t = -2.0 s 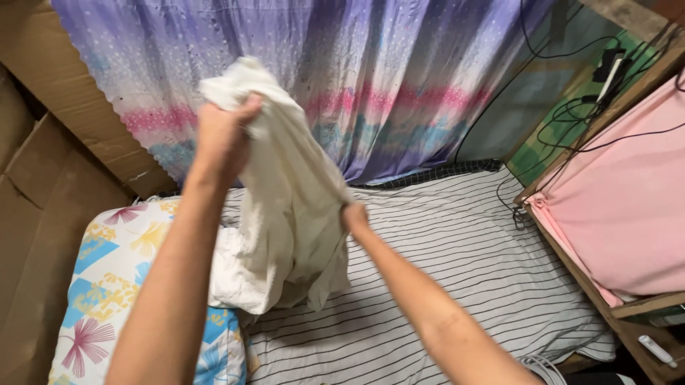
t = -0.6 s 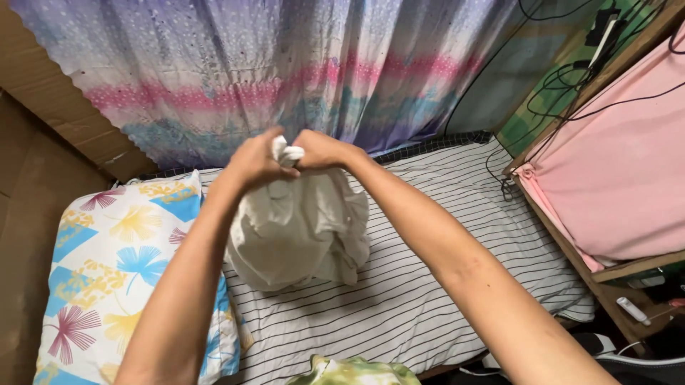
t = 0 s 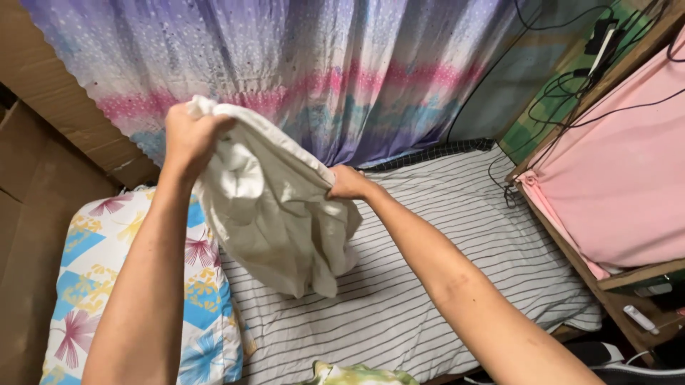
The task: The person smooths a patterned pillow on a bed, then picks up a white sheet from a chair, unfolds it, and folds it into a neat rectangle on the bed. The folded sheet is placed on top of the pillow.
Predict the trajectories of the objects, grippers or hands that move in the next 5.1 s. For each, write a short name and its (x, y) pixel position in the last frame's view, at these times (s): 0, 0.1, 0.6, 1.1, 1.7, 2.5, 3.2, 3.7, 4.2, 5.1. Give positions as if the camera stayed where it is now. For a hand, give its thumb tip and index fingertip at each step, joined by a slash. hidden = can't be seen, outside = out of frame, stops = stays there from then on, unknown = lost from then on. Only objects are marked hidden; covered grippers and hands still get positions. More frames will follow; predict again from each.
white sheet: (278, 205) (277, 209) (288, 233) (268, 201) (262, 213) (275, 236) (276, 240) (285, 247) (283, 251) (291, 240)
left hand: (232, 121)/(223, 122) (220, 140)/(211, 143) (285, 169)/(282, 146) (229, 123)/(215, 112) (227, 153)/(209, 142) (273, 158)/(271, 156) (215, 168)/(206, 167) (276, 164)/(268, 162) (282, 173)/(282, 163) (290, 182)/(289, 177)
right hand: (324, 200)/(324, 185) (325, 197)/(322, 184) (292, 172)/(284, 164) (337, 178)/(333, 168) (339, 159)/(337, 158) (283, 154)/(269, 159) (307, 134)/(315, 130) (278, 160)/(274, 159) (285, 182)/(280, 166) (290, 163)/(284, 155)

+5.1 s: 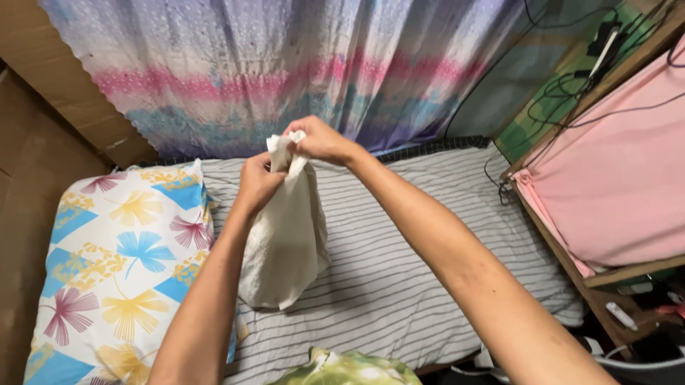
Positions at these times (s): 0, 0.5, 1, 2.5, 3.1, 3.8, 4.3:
white sheet: (285, 230) (284, 210) (293, 202) (279, 212) (309, 193) (305, 145) (275, 166)
left hand: (286, 171)/(285, 166) (276, 156)/(275, 144) (277, 183)/(274, 180) (263, 154)/(258, 138) (225, 161)/(222, 156) (212, 70)/(203, 62) (112, 68)/(106, 72)
right hand: (287, 151)/(281, 143) (290, 110)/(288, 104) (315, 104)/(302, 90) (287, 127)/(291, 121) (347, 117)/(351, 110) (362, 60)/(366, 48) (380, 53)/(391, 72)

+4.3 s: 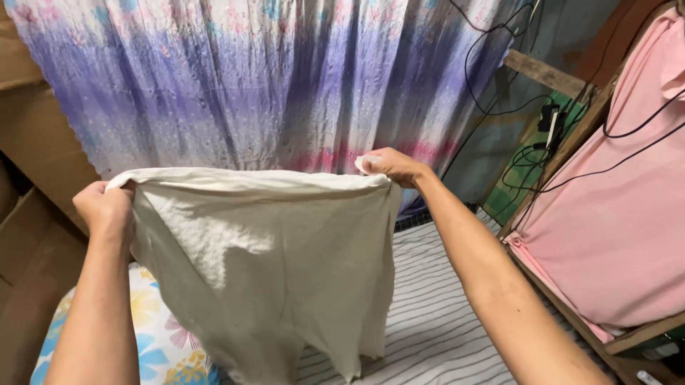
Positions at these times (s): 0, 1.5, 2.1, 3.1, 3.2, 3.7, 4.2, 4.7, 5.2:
white sheet: (273, 262) (274, 277) (253, 273) (266, 299) (266, 304) (264, 303) (283, 264) (300, 242) (289, 246)
left hand: (131, 189)/(125, 193) (148, 204)/(137, 203) (146, 198)/(138, 197) (236, 208)/(217, 200) (251, 202)/(222, 187) (244, 210)/(242, 199) (249, 230)/(225, 210) (233, 194)/(221, 178) (235, 193)/(229, 187)
right hand: (358, 161)/(371, 172) (352, 164)/(361, 162) (305, 174)/(308, 169) (256, 205)/(259, 191) (246, 211)/(246, 191) (240, 220)/(238, 192) (274, 168)/(270, 156) (328, 145)/(328, 138) (320, 141)/(320, 136)

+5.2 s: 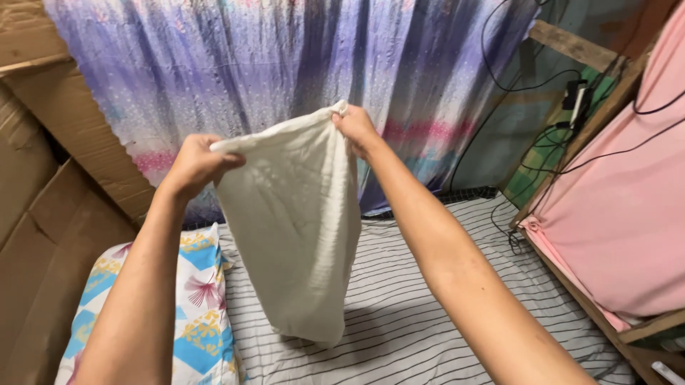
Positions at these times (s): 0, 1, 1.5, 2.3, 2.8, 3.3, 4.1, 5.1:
white sheet: (293, 219) (278, 217) (280, 184) (262, 242) outside outside outside (279, 358)
left hand: (239, 165)/(234, 159) (242, 149)/(233, 142) (226, 111)/(220, 104) (220, 217)/(219, 207) outside/(224, 384) outside outside (249, 337)/(240, 336)
right hand: (327, 116)/(327, 111) (303, 153)/(313, 141) (305, 102)/(313, 95) (317, 193)/(311, 183) (334, 368)/(320, 348) outside outside/(320, 377) (316, 329)/(321, 329)

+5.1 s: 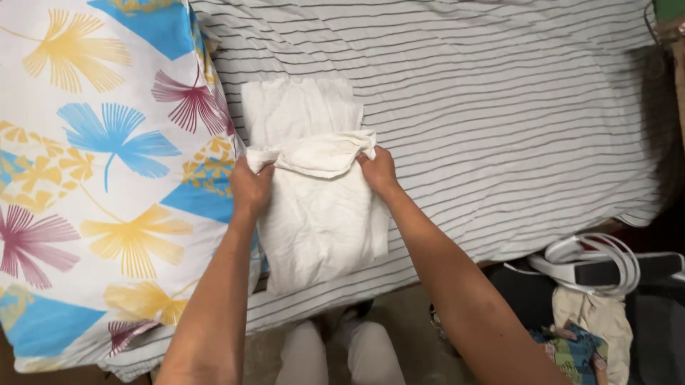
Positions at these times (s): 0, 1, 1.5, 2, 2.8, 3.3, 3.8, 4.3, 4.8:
white sheet: (312, 187) (312, 163) (305, 164) (303, 163) (306, 166) (310, 172) (316, 189) (333, 195) (332, 193)
left hand: (270, 162)/(255, 158) (263, 95)/(247, 86) (300, 133)/(292, 117) (301, 118)/(288, 103) (308, 205)/(295, 186) (327, 261)/(313, 226) (302, 257)/(315, 228) (338, 272)/(334, 245) (346, 236)/(335, 217)
right hand: (359, 153)/(363, 152) (339, 92)/(355, 79) (304, 139)/(305, 121) (302, 130)/(305, 113) (326, 204)/(339, 185) (346, 236)/(365, 230) (355, 232)/(362, 220) (394, 239)/(399, 242) (361, 230)/(364, 211)

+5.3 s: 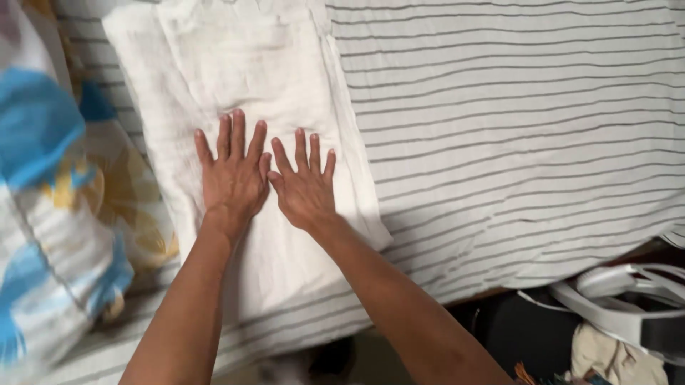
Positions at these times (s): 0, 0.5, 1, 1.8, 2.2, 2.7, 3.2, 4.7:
white sheet: (255, 150) (253, 147) (257, 149) (255, 148) (252, 152) (264, 176) (267, 178) (252, 145)
left hand: (269, 155)/(263, 123) (255, 72)/(250, 44) (221, 53)/(200, 28) (233, 208)/(210, 180) (242, 255)/(216, 225) (272, 305)/(233, 269) (268, 295)/(297, 240) (292, 128)/(291, 99)
right hand: (269, 173)/(274, 142) (256, 72)/(262, 45) (296, 73)/(310, 58) (300, 203)/(326, 171) (305, 248)/(334, 209) (320, 271)/(350, 238) (323, 249)/(356, 222) (316, 146)/(358, 129)

